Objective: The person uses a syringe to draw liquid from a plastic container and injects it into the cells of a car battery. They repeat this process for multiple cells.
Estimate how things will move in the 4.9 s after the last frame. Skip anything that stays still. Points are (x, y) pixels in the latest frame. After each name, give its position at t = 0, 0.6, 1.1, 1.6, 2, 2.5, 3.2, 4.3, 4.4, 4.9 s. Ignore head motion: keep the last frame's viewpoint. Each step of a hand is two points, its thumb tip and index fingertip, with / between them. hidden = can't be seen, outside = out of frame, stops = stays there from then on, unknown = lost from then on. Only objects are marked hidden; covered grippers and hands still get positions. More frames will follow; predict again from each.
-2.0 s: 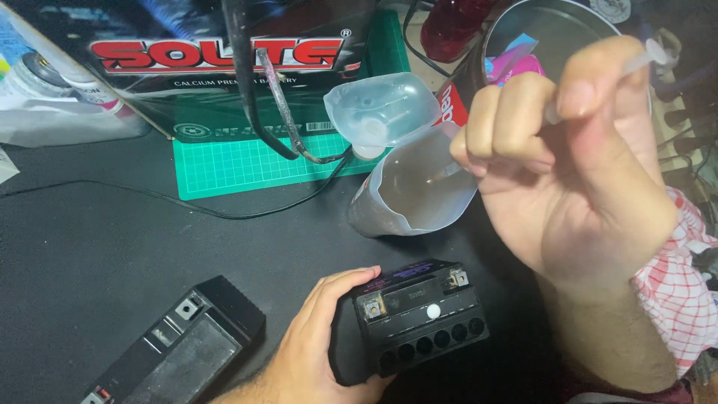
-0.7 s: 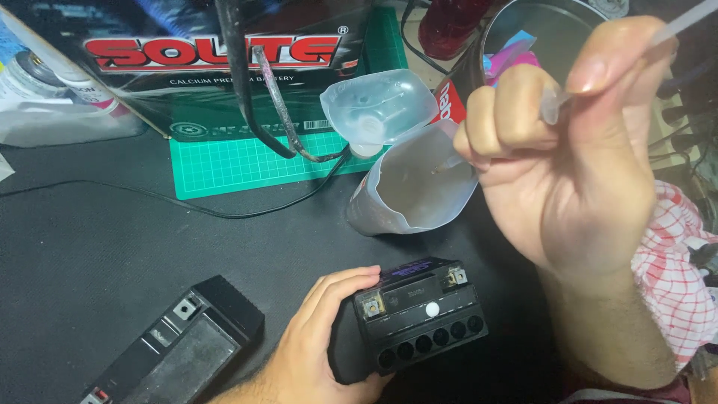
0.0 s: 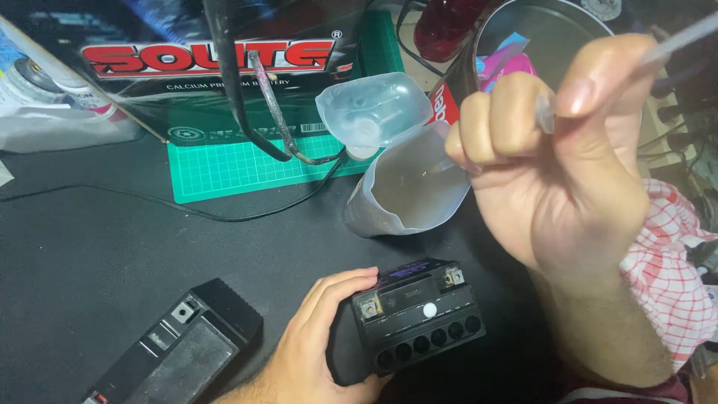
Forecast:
clear plastic syringe: (545, 113) (567, 136) (519, 111) (525, 114) (510, 119) (524, 120) (526, 112) (532, 97) (537, 101) (537, 101)

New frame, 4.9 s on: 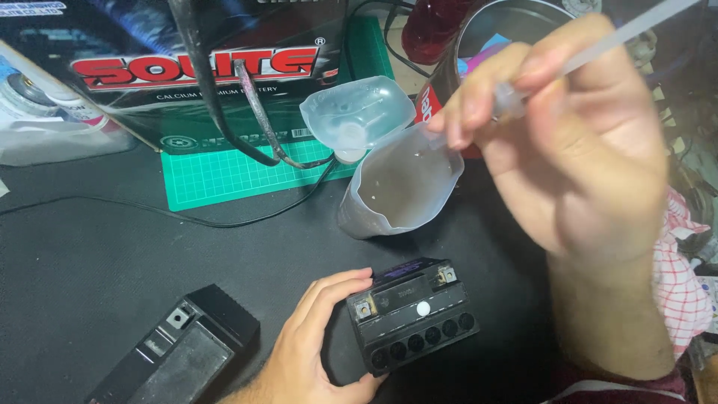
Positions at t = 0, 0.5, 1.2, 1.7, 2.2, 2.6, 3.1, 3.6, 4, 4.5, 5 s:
clear plastic syringe: (507, 100) (548, 96) (531, 214) outside outside outside outside outside outside outside outside
left hand: (383, 370)/(371, 283) (387, 372)/(368, 285) (382, 371)/(369, 299) (381, 367)/(366, 304) (381, 364)/(367, 304) (382, 366)/(367, 303) (382, 363)/(368, 302) stops
right hand: (545, 87)/(533, 80) (580, 91)/(580, 77) (657, 215)/(628, 228) outside outside outside outside outside outside outside outside

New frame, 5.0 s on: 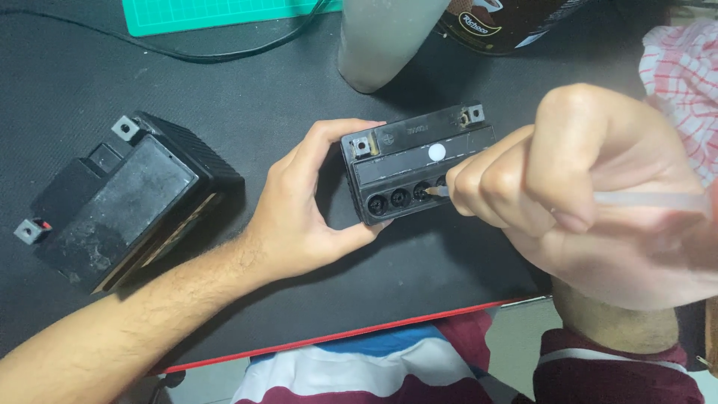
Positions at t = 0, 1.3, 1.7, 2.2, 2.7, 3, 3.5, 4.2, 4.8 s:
clear plastic syringe: (572, 198) (654, 188) (661, 174) (620, 175) (692, 168) (667, 165) (642, 162) (684, 160) outside
left hand: (389, 214)/(374, 129) (389, 214)/(374, 129) (389, 214)/(375, 128) (389, 213)/(377, 127) (390, 213)/(377, 127) (390, 215)/(376, 128) (388, 214)/(377, 129) (391, 213)/(376, 127) (388, 199)/(368, 112)

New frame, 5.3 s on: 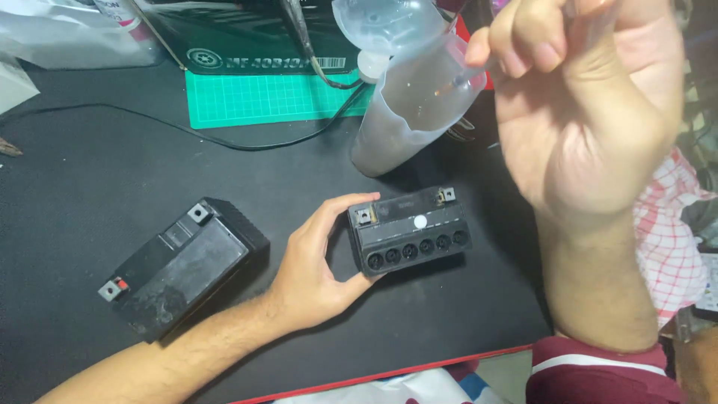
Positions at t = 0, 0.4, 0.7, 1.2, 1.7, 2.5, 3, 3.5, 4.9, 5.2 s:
clear plastic syringe: (538, 45) (538, 22) (565, 2) (551, 4) (531, 14) (537, 22) (523, 21) outside (531, 12) (543, 18)
right hand: (595, 8)/(576, 32) (562, 4)/(567, 21) outside/(581, 11) outside/(564, 11) (550, 9)/(550, 3) (573, 13)/(560, 19) (554, 5)/(546, 7) outside outside (573, 16)/(567, 2)

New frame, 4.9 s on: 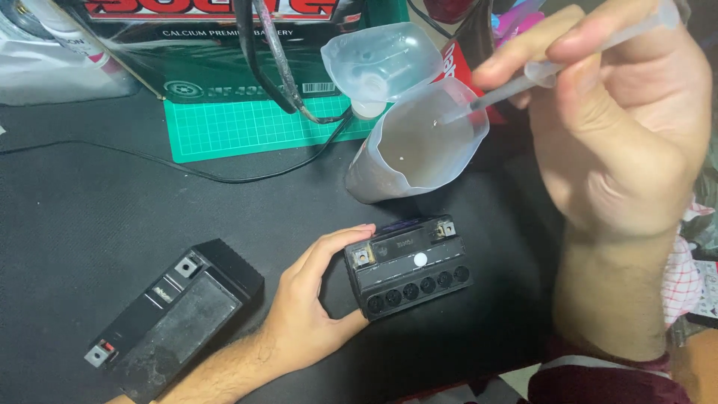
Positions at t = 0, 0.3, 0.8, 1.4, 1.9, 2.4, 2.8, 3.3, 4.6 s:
clear plastic syringe: (538, 74) (550, 74) (534, 87) (540, 75) (530, 79) (533, 83) (515, 88) (518, 85) (488, 107)
right hand: (577, 64)/(564, 52) (584, 76)/(576, 59) (587, 75)/(580, 59) (571, 75)/(563, 88) (578, 55)/(571, 73) (573, 63)/(566, 76) (565, 59)/(545, 57) (530, 77)/(552, 73) (505, 68)/(512, 84)

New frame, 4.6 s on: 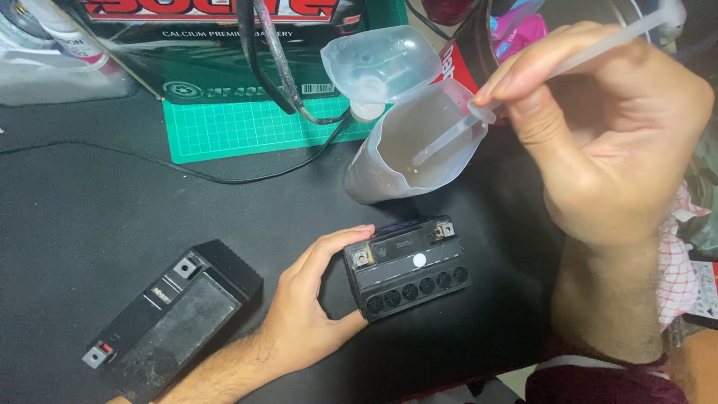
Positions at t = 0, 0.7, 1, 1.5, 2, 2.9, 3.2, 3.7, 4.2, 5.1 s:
clear plastic syringe: (486, 110) (492, 111) (521, 88) (578, 70) (618, 66) (609, 217) (615, 316) (595, 346) (593, 346) (584, 339)
small black battery with six open cells and a white dot: (407, 267) (407, 267) (407, 268) (406, 268) (407, 271) (411, 284) (412, 278) (409, 272) stops
left hand: (379, 303)/(367, 234) (379, 303)/(367, 234) (377, 303)/(367, 234) (380, 303)/(367, 236) (382, 310)/(369, 241) (387, 322)/(372, 257) (389, 317)/(373, 254) (389, 309)/(371, 250) stops
right hand: (503, 71)/(509, 87) (525, 72)/(516, 60) (573, 41)/(569, 23) (654, 35)/(635, 15) outside/(696, 18) (629, 223)/(642, 205) (670, 343)/(650, 329) (619, 375)/(634, 353) (606, 371)/(627, 353) (592, 372)/(615, 346)

